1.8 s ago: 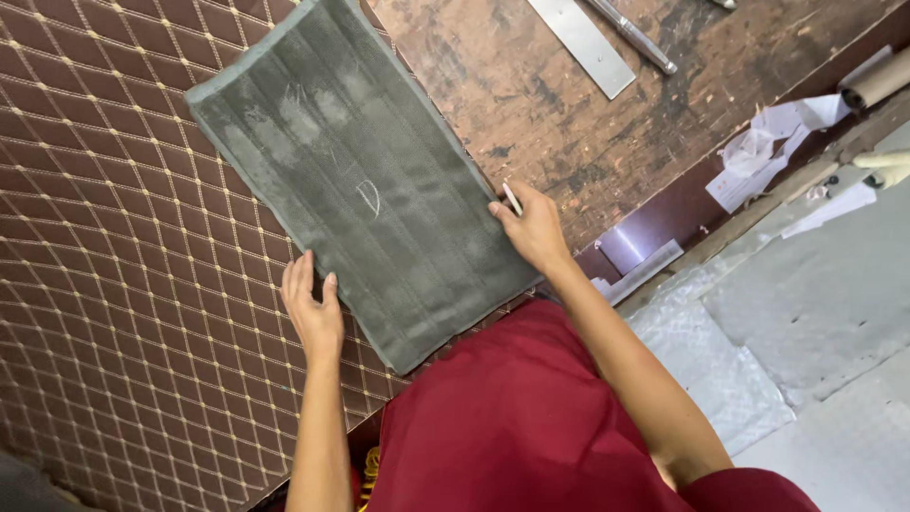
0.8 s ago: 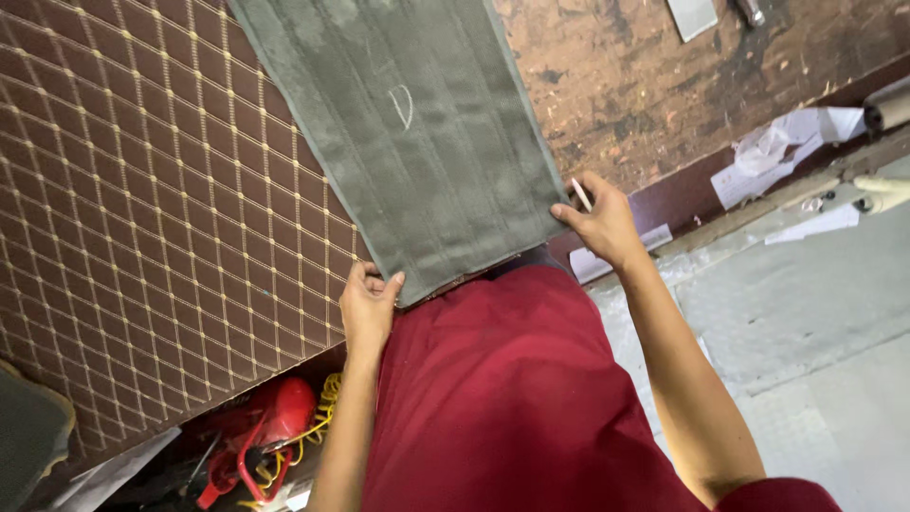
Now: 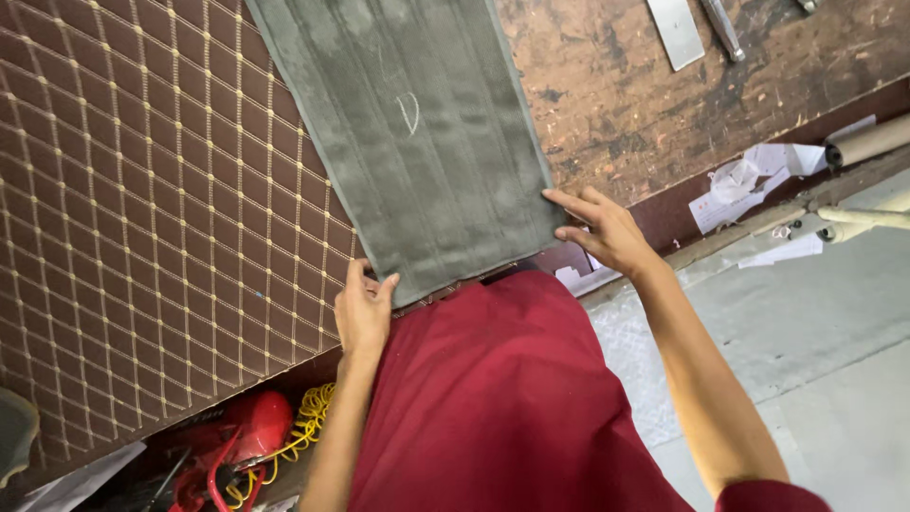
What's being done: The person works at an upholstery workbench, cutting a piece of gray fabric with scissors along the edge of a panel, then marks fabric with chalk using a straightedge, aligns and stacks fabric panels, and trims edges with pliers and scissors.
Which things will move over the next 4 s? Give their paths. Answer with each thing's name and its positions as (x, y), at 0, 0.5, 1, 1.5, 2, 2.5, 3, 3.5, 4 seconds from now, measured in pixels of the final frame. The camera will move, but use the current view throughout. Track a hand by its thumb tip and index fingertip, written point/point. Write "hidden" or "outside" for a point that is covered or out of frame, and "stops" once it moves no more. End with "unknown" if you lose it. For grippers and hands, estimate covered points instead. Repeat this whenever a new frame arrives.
white chalk pencil: (576, 219) (576, 216) (550, 186) (551, 177) (550, 176) (552, 182) (563, 170) outside outside
left hand: (396, 278)/(370, 265) (397, 280)/(369, 269) (471, 235)/(463, 184) (491, 209)/(481, 154) outside outside outside outside outside
right hand: (560, 238)/(549, 189) (558, 236)/(547, 190) (538, 218)/(524, 150) (538, 219)/(531, 137) (538, 218)/(530, 136) (533, 218)/(527, 142) (539, 185)/(531, 143) outside outside

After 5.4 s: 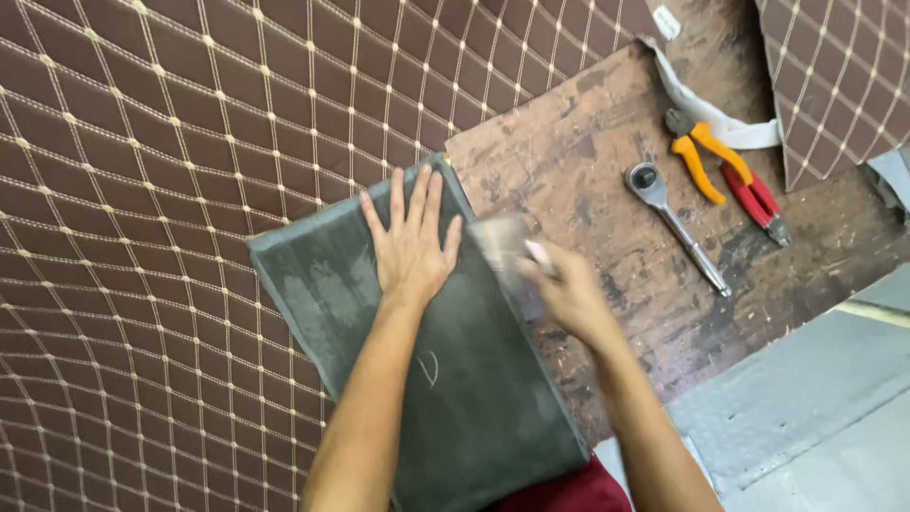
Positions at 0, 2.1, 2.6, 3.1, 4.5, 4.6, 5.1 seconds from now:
white chalk pencil: (540, 257) (473, 230) (470, 208) (478, 207) (471, 190) stops
flat metal straightedge plate: (508, 259) (444, 232) stops
right hand: (525, 261)/(525, 249) (464, 239)/(471, 210) (456, 215)/(467, 182) (456, 208)/(469, 206) (454, 210)/(442, 160) (454, 212)/(443, 160) (457, 212)/(450, 163)

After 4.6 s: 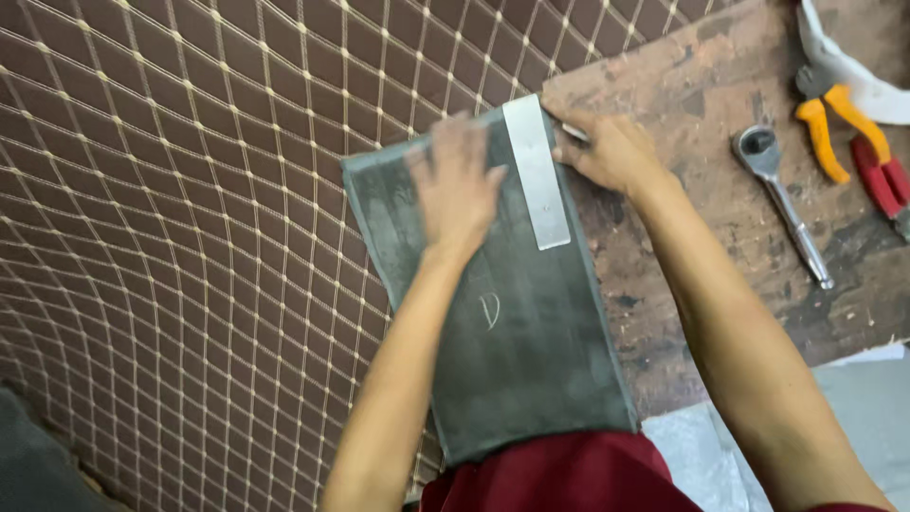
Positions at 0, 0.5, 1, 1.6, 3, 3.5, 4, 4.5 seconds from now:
white chalk pencil: (574, 132) (573, 136) (595, 154) (780, 219) hidden (544, 434) (599, 424) (657, 413)
chrome ratchet wrench: (785, 206) (785, 206) (785, 206) (776, 202) (404, 306) stops
left hand: (494, 172)/(466, 125) (399, 199)/(377, 156) (393, 210)/(367, 166) (378, 218)/(350, 174) unknown
right hand: (551, 155)/(549, 99) (554, 154)/(555, 102) (564, 155)/(577, 108) (756, 215)/(790, 206) (473, 426)/(468, 383) (540, 443)/(533, 410) (638, 436)/(625, 388) (638, 429)/(635, 387)

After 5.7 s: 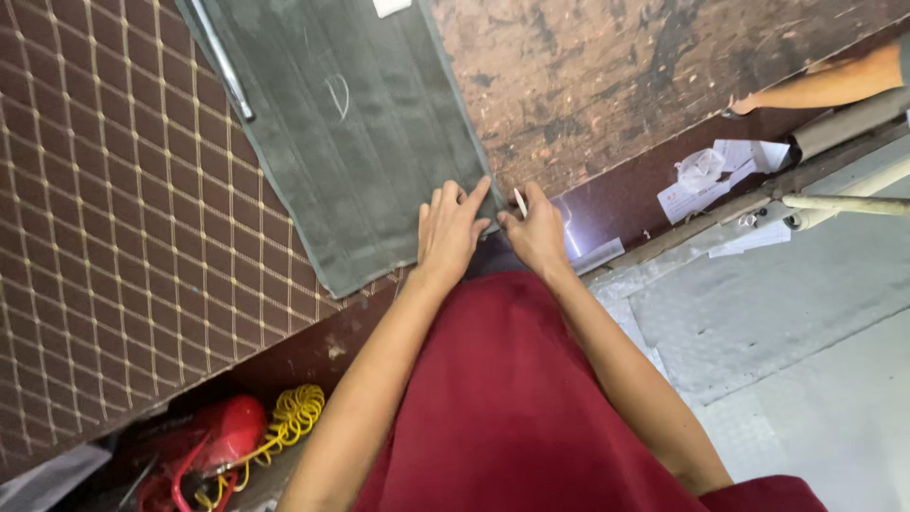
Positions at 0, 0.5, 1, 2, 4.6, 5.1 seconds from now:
white chalk pencil: (520, 202) (509, 201) (502, 198) hidden (573, 75) (653, 4)
left hand: (485, 224)/(488, 179) (476, 184)/(461, 108) (452, 115)/(444, 62) (454, 133)/(436, 91) unknown
right hand: (499, 211)/(515, 196) (500, 219)/(496, 164) (501, 215)/(484, 169) (491, 227)/(474, 175) (537, 86)/(527, 49) (552, 78)/(541, 36)

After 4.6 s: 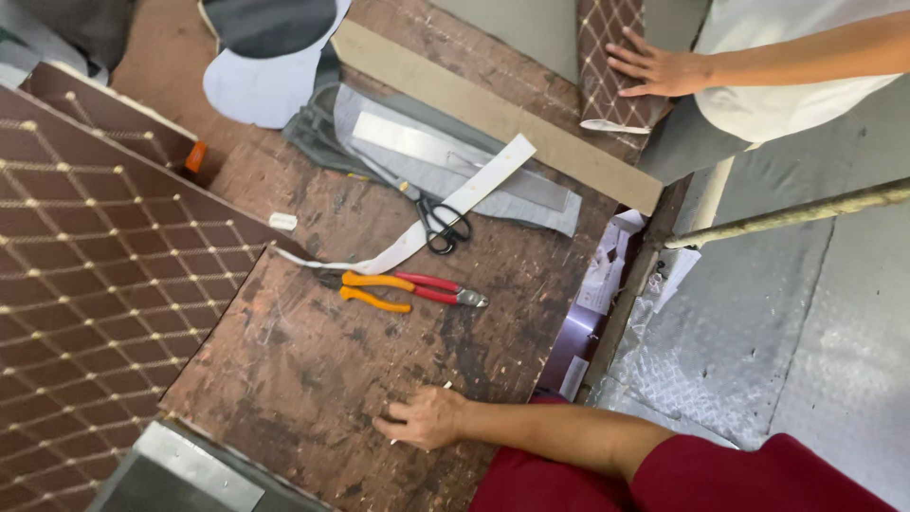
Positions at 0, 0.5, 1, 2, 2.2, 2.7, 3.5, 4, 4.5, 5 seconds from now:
white chalk pencil: (424, 410) (442, 340) (461, 267) outside hidden hidden hidden outside outside outside
red-handled pliers: (438, 290) (438, 290) (438, 290) outside outside outside stops
right hand: (403, 440)/(377, 425) (410, 428)/(380, 413) (443, 292)/(459, 260) outside outside outside outside outside outside outside

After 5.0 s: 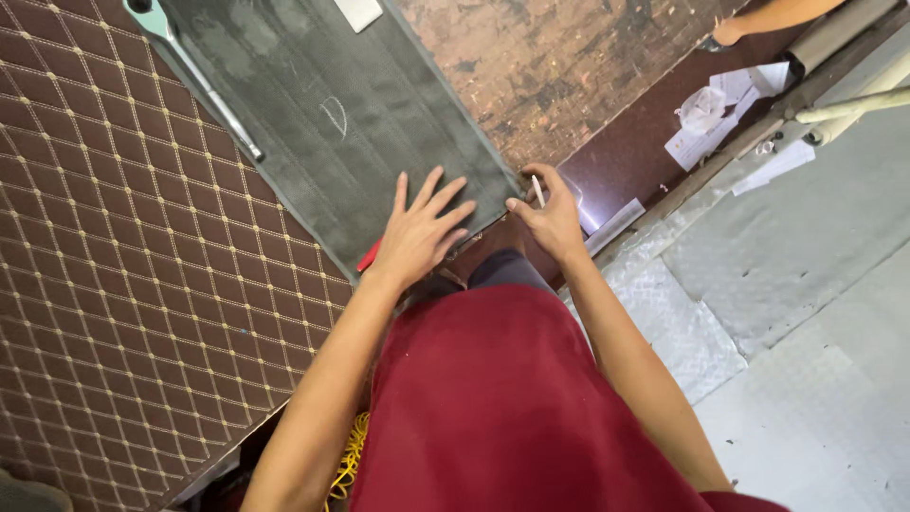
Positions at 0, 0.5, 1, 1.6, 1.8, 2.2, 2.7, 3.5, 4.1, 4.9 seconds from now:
white chalk pencil: (537, 191) (546, 182) (549, 172) (548, 169) (551, 154) (447, 58) (453, 56) (506, 119) (520, 139) (527, 173)
left hand: (457, 230)/(463, 202) (372, 292)/(358, 292) (376, 289)/(368, 300) (379, 291)/(369, 303) (363, 288)/(355, 297) (199, 102)/(187, 97) (182, 57)/(176, 63) (239, 140)/(227, 141) (317, 240)/(293, 223) (467, 162)/(441, 96)
right hand: (510, 205)/(523, 176) (522, 191)/(530, 179) (526, 184)/(531, 179) (524, 184)/(529, 180) (526, 168)/(531, 163) (422, 57)/(427, 40) (418, 57)/(424, 39) (472, 128)/(481, 116) (504, 162)/(494, 126) (513, 196)/(494, 152)

